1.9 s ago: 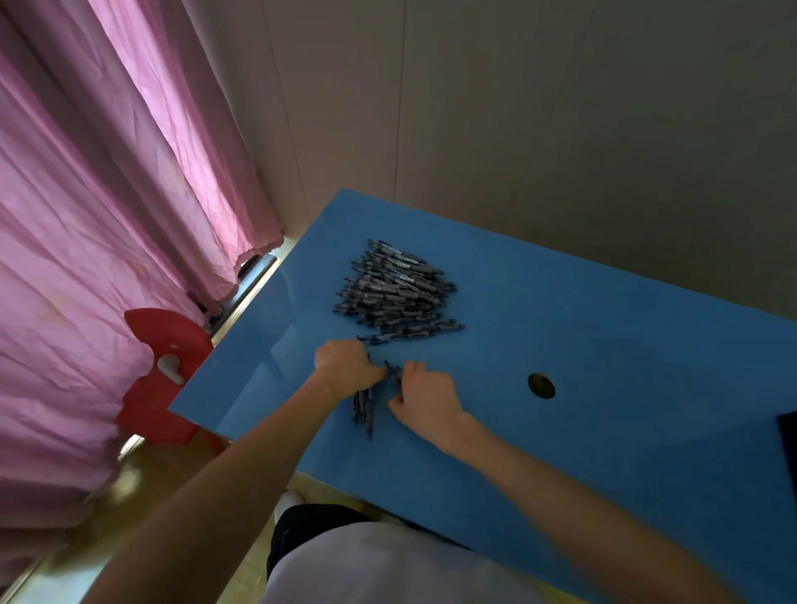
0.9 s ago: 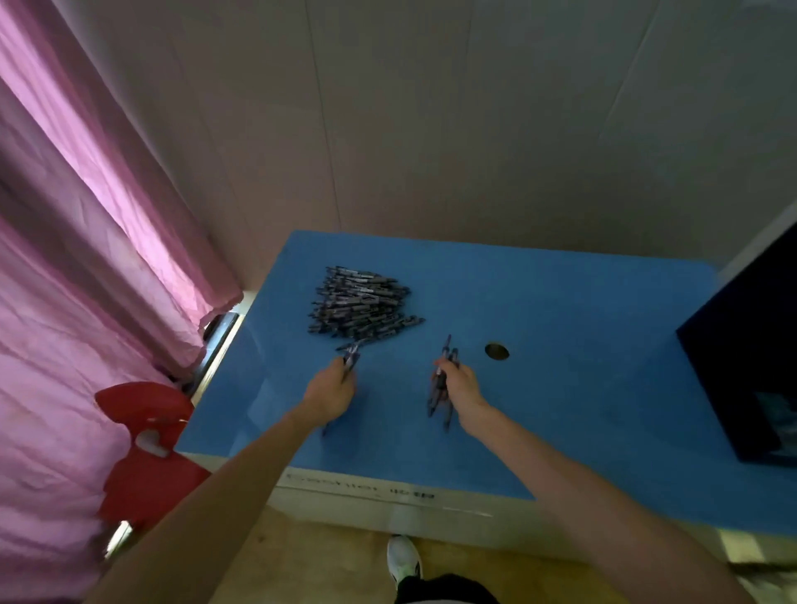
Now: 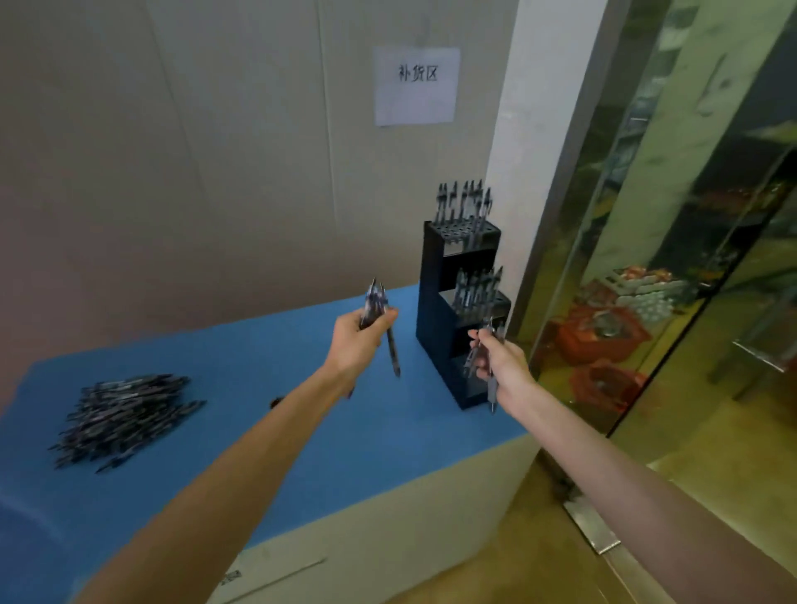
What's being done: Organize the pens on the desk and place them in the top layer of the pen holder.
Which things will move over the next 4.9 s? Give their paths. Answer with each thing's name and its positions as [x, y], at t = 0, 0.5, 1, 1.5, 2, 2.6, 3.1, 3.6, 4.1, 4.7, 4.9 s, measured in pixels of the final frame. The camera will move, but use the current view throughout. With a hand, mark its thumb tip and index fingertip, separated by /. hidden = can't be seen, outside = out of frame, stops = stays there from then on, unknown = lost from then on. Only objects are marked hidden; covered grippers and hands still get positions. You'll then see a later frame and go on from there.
bunch of black pens: [374, 318] [485, 208] [472, 149] [456, 168] [458, 188] [455, 191] [438, 172] [451, 174] [458, 183] [459, 187] [452, 161]
bunch of black pens: [486, 359] [615, 250] [571, 178] [508, 177] [491, 195] [514, 186] [513, 179] [500, 183] [494, 197] [517, 187] [518, 186]
left hand: [392, 313]/[388, 328] [508, 209]/[490, 213] [490, 155]/[477, 164] [474, 175]/[466, 181] [462, 202]/[466, 201] [464, 199]/[461, 203] [447, 164]/[450, 176] [460, 171]/[462, 175] [467, 182]/[469, 186] [469, 182]/[465, 182] [456, 160]/[460, 178]
right hand: [482, 334]/[470, 338] [603, 235]/[597, 237] [558, 162]/[555, 168] [498, 180]/[499, 180] [485, 204]/[482, 201] [504, 186]/[502, 189] [506, 155]/[494, 172] [493, 175]/[478, 174] [486, 198]/[476, 178] [510, 167]/[505, 179] [516, 159]/[513, 173]

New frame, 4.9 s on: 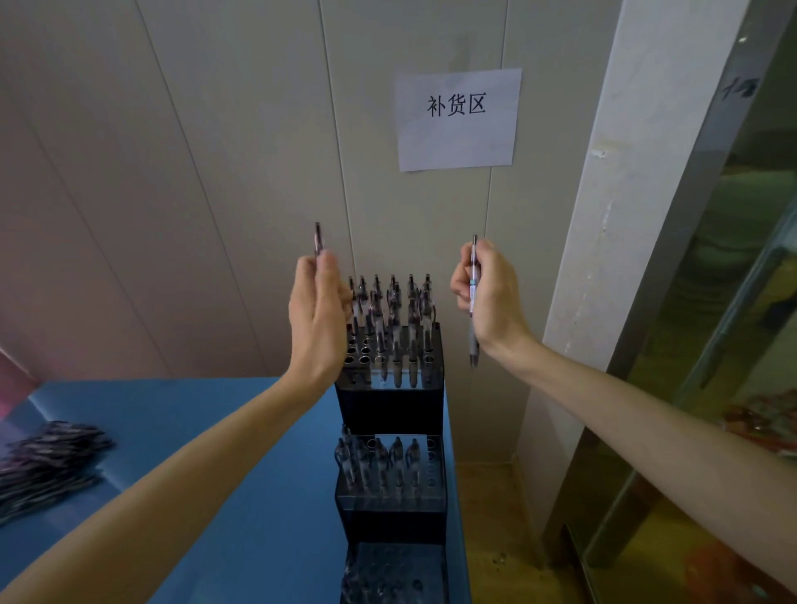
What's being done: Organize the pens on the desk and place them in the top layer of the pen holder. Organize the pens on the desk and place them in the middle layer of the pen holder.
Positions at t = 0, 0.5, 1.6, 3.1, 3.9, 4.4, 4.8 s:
bunch of black pens: [319, 255] [340, 274] [362, 311] hidden hidden hidden hidden
bunch of black pens: [473, 299] [437, 293] [413, 309] hidden hidden hidden hidden
left hand: [327, 254]/[338, 282] [333, 267]/[335, 245] [367, 297]/[360, 276] [88, 578]/[71, 512] outside outside outside
right hand: [474, 250]/[466, 273] [434, 268]/[427, 265] [408, 294]/[402, 281] [215, 527]/[216, 444] [6, 579]/[34, 521] [33, 523]/[46, 496] [28, 528]/[49, 515]

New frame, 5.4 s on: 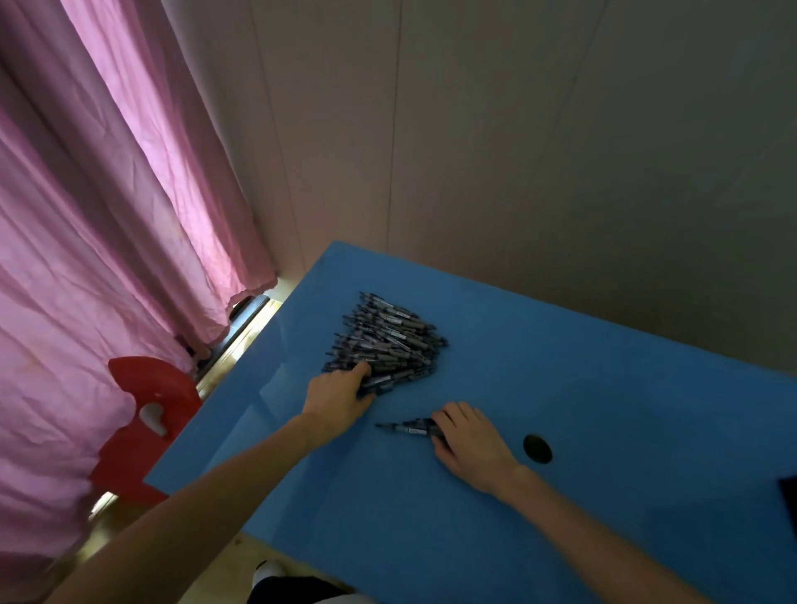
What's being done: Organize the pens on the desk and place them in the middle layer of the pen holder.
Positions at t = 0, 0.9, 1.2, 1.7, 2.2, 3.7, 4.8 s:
bunch of black pens: [389, 380] [395, 407] [369, 425] [340, 436] [337, 434] [317, 453] [332, 446]
bunch of black pens: [423, 427] [424, 429] [423, 449] [424, 459] [409, 464] [417, 433] [438, 449]
left hand: [373, 389]/[365, 374] [370, 406]/[380, 394] [343, 421]/[364, 407] [304, 434]/[336, 419] [292, 433]/[325, 411] [311, 434]/[309, 431] [340, 424]/[329, 441]
right hand: [434, 435]/[434, 423] [436, 438]/[433, 422] [435, 455]/[432, 441] [425, 444]/[424, 435] [402, 487]/[411, 429] [405, 442]/[428, 427] [428, 422]/[438, 441]

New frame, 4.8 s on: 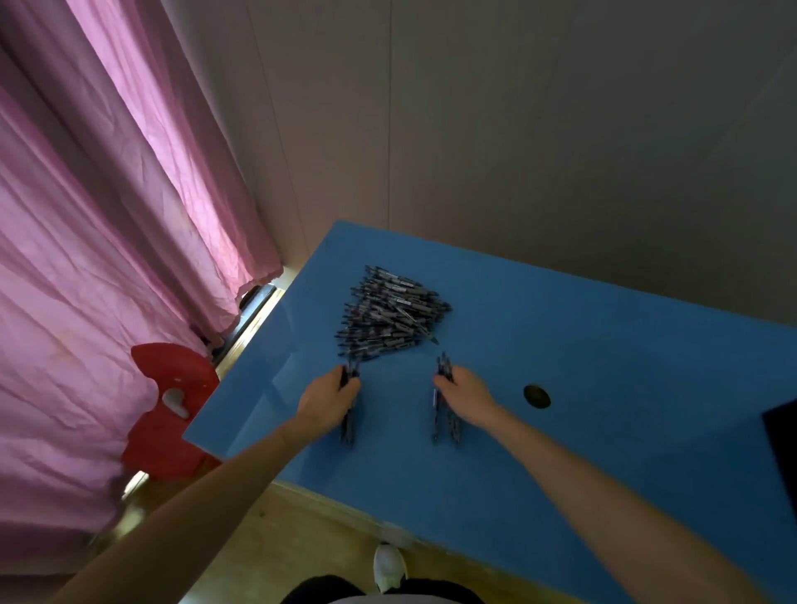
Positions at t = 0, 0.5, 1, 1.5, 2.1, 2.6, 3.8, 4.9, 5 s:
bunch of black pens: [349, 399] [395, 414] [606, 503] outside outside outside outside outside outside
bunch of black pens: [445, 399] [502, 436] outside outside outside outside outside outside outside
left hand: [354, 379]/[346, 394] [403, 383]/[407, 403] [629, 474]/[631, 483] outside outside outside outside outside outside
right hand: [435, 375]/[445, 391] [497, 404]/[489, 420] outside outside outside outside outside outside outside

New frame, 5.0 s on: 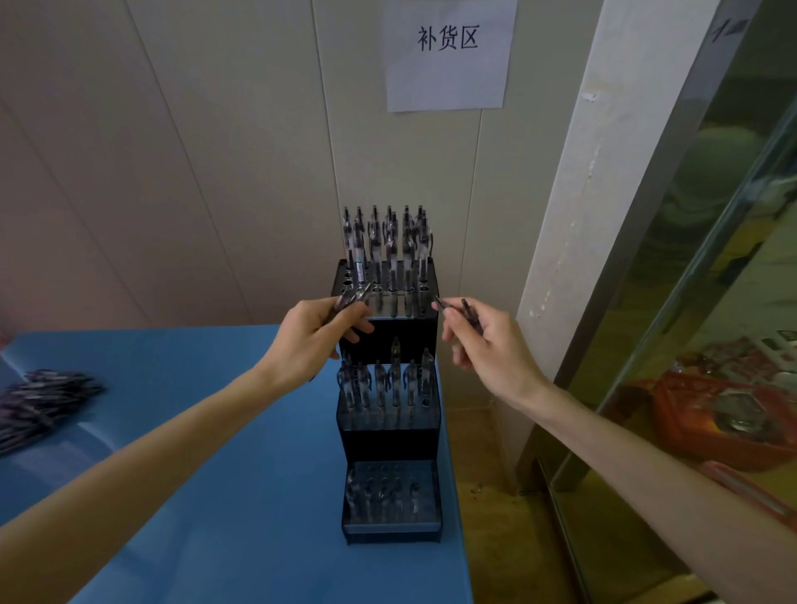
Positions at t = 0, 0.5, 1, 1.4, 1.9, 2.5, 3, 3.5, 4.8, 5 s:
bunch of black pens: [347, 305] [292, 330] [302, 320] [329, 331] [347, 333] [319, 280] [337, 294] [359, 322] [364, 343] [362, 356]
bunch of black pens: [463, 318] [462, 295] [454, 325] [450, 332] [451, 352] [467, 303] [427, 298] [414, 332] [411, 351] [408, 352]
left hand: [356, 301]/[368, 318] [306, 294]/[320, 302] [330, 321]/[326, 316] [350, 336]/[349, 326] [365, 341]/[349, 354] [326, 278]/[311, 306] [358, 277]/[358, 267] [369, 315]/[362, 296] [365, 341]/[367, 328] [367, 351]/[368, 343]
right hand: [450, 314]/[436, 310] [458, 280]/[448, 278] [439, 318]/[435, 305] [435, 325]/[431, 312] [434, 351]/[429, 337] [462, 282]/[453, 301] [431, 270]/[427, 267] [413, 311]/[408, 306] [406, 342]/[401, 337] [404, 342]/[398, 339]

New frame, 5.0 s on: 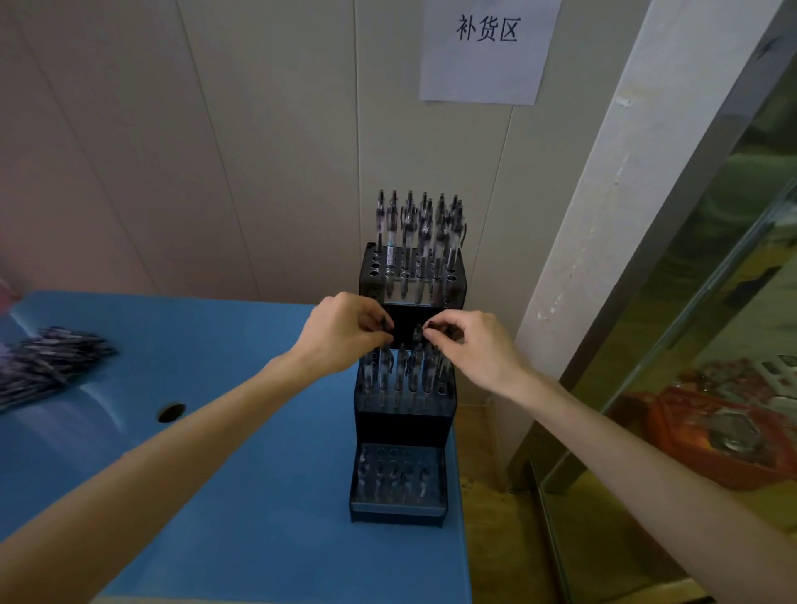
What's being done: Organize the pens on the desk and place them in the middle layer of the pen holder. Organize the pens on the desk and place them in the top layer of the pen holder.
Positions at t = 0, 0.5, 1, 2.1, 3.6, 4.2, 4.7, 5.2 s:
bunch of black pens: hidden hidden hidden hidden outside outside [11, 419] [36, 417]
left hand: [390, 334]/[392, 327] [387, 310]/[356, 347] [395, 388]/[389, 317] outside/[15, 547] outside outside outside [15, 384]/[29, 357]
right hand: [427, 329]/[421, 326] [437, 322]/[434, 305] [425, 372]/[422, 314] [186, 583]/[199, 500] outside outside/[14, 408] [9, 422]/[31, 411] [35, 422]/[53, 414]

